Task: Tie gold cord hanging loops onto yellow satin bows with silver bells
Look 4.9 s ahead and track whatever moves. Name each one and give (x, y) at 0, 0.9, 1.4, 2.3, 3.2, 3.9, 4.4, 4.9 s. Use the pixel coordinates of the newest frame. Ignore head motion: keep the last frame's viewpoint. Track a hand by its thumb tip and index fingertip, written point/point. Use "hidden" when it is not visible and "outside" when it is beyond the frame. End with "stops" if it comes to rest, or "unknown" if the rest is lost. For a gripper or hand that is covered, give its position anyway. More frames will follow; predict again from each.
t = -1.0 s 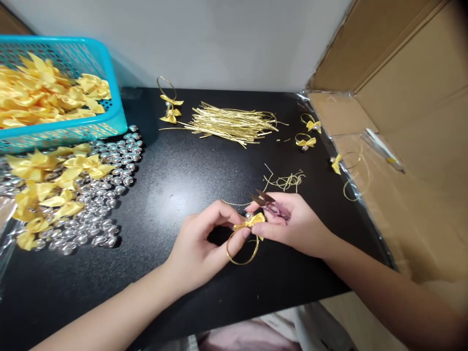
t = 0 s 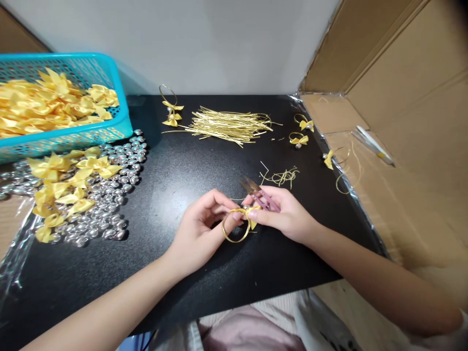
yellow bow with silver bell and gold loop: (245, 217) (249, 220) (249, 213) (240, 203) (226, 216) (232, 210) (240, 213) (246, 217)
pink thread snips: (262, 196) (268, 195) (268, 190) (276, 170) (270, 170) stops
left hand: (245, 216)/(236, 217) (247, 223)/(248, 228) (242, 216)/(240, 210) (237, 204)/(235, 209) (226, 231)/(231, 219) (233, 214)/(245, 200) (244, 224)/(243, 207) (249, 226)/(251, 222)
right hand: (243, 219)/(245, 209) (249, 214)/(253, 210) (249, 209)/(253, 205) (273, 172)/(265, 169) (268, 177)/(264, 156) (237, 211)/(241, 216) (248, 203)/(250, 204) (258, 198)/(262, 200)

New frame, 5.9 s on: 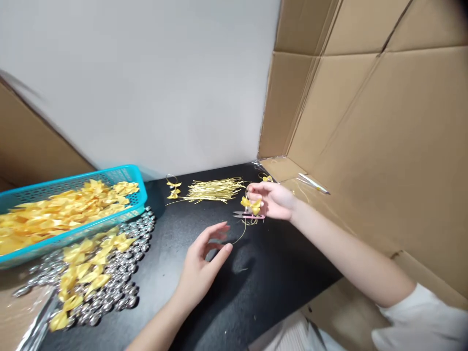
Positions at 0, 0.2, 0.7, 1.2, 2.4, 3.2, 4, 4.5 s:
yellow bow with silver bell and gold loop: (252, 204) (246, 232) (246, 253) (232, 247) (230, 235) (231, 233) (229, 242) (221, 241)
left hand: (229, 243)/(226, 227) (240, 237)/(242, 233) (250, 267)/(244, 259) (234, 242)/(227, 251) (229, 235)/(231, 231) (236, 244)/(231, 229) (234, 246)/(233, 249) (228, 245)/(221, 245)
right hand: (251, 187)/(253, 191) (238, 211)/(240, 216) (245, 227)/(249, 234) (235, 248)/(241, 228) (235, 228)/(235, 230) (240, 223)/(241, 225) (233, 225)/(236, 223) (231, 223)/(233, 215)

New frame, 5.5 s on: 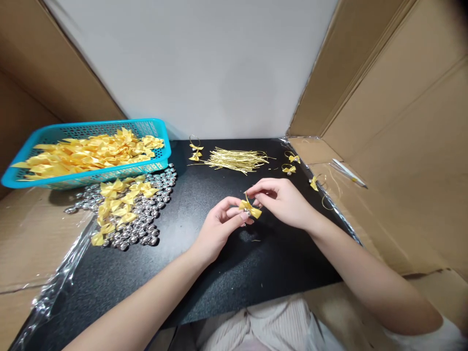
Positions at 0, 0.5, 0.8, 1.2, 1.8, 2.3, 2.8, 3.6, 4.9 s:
left hand: (250, 213)/(244, 210) (251, 213)/(246, 218) (240, 208)/(235, 214) (247, 211)/(240, 212) (250, 211)/(244, 218) (245, 209)/(240, 214) (248, 213)/(242, 218) (246, 209)/(246, 227) (247, 215)/(247, 228)
right hand: (256, 196)/(245, 198) (251, 212)/(249, 206) (247, 220)/(246, 201) (247, 218)/(247, 205) (250, 218)/(251, 207) (263, 196)/(263, 194) (251, 205)/(257, 221) (254, 204)/(257, 219) (251, 206)/(258, 224)

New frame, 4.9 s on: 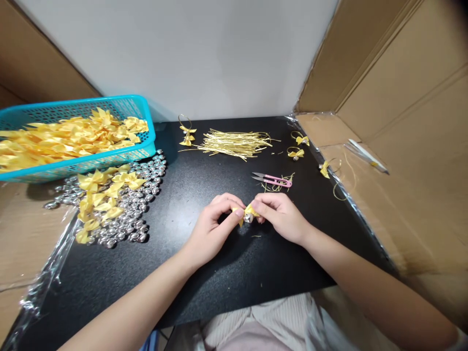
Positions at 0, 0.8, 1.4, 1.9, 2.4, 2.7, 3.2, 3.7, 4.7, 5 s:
yellow bow with silver bell and gold loop: (247, 214) (240, 207) (243, 207) (243, 205) (251, 211) (250, 213) (234, 238) (240, 243) (261, 169) (281, 151)
left hand: (244, 211)/(244, 225) (240, 206)/(235, 219) (242, 206)/(241, 220) (244, 211)/(246, 214) (241, 213)/(245, 209) (237, 215)/(245, 208) (234, 218)/(231, 233) (246, 235)/(233, 254) (232, 201)/(230, 193) (245, 224)/(253, 203)
right hand: (249, 202)/(257, 220) (259, 198)/(257, 204) (246, 205)/(247, 210) (248, 206)/(250, 213) (287, 183)/(285, 182) (280, 177)/(278, 175) (277, 201)/(262, 189) (249, 227)/(250, 236) (266, 172)/(264, 179) (282, 153)/(280, 158)

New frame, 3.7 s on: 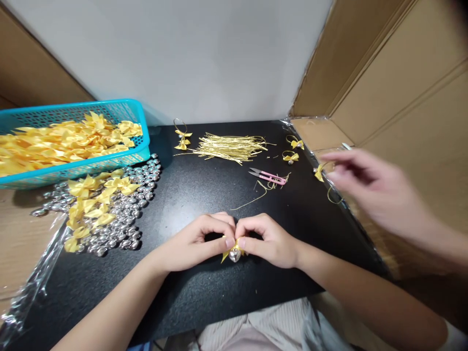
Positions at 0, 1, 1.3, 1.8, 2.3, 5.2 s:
yellow bow with silver bell and gold loop: (233, 251) (254, 175) (274, 155) (258, 127) stops
pink thread snips: (269, 176) (269, 176) (269, 176) (270, 170) (281, 186) (292, 183)
tangle of gold cord offcuts: (276, 182) hidden hidden (281, 180) (293, 171) (304, 173)
left hand: (240, 242)/(227, 261) (226, 207)/(225, 198) (240, 229)/(249, 208) (231, 226)/(239, 203) (222, 217)/(228, 201) (122, 196)/(115, 189)
right hand: (243, 233)/(244, 242) (260, 177)/(259, 184) (277, 157)/(276, 162) (273, 168)/(271, 175) (290, 186)/(276, 179) (288, 181)/(285, 179)

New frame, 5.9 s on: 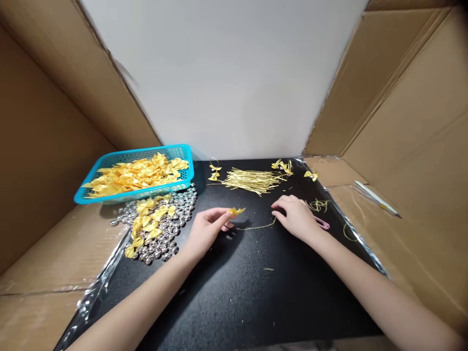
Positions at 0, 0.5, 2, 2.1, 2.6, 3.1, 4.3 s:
yellow satin bow: (236, 212) (241, 224) (240, 230) (239, 231) (245, 237) stops
single piece of gold cord: (261, 226) (265, 228) (257, 232) (257, 233) (255, 239) (254, 243) (254, 243)
left hand: (231, 211)/(232, 214) (237, 229)/(238, 227) (240, 228)/(238, 219) (239, 229)/(237, 221) (245, 242)/(253, 233) (249, 245)/(250, 225) (250, 244)/(249, 233)
right hand: (274, 213)/(273, 213) (274, 213)/(274, 219) (253, 225)/(254, 229) (254, 226)/(254, 225) (255, 241)/(267, 233) (252, 247)/(266, 238) (252, 248)/(264, 239)

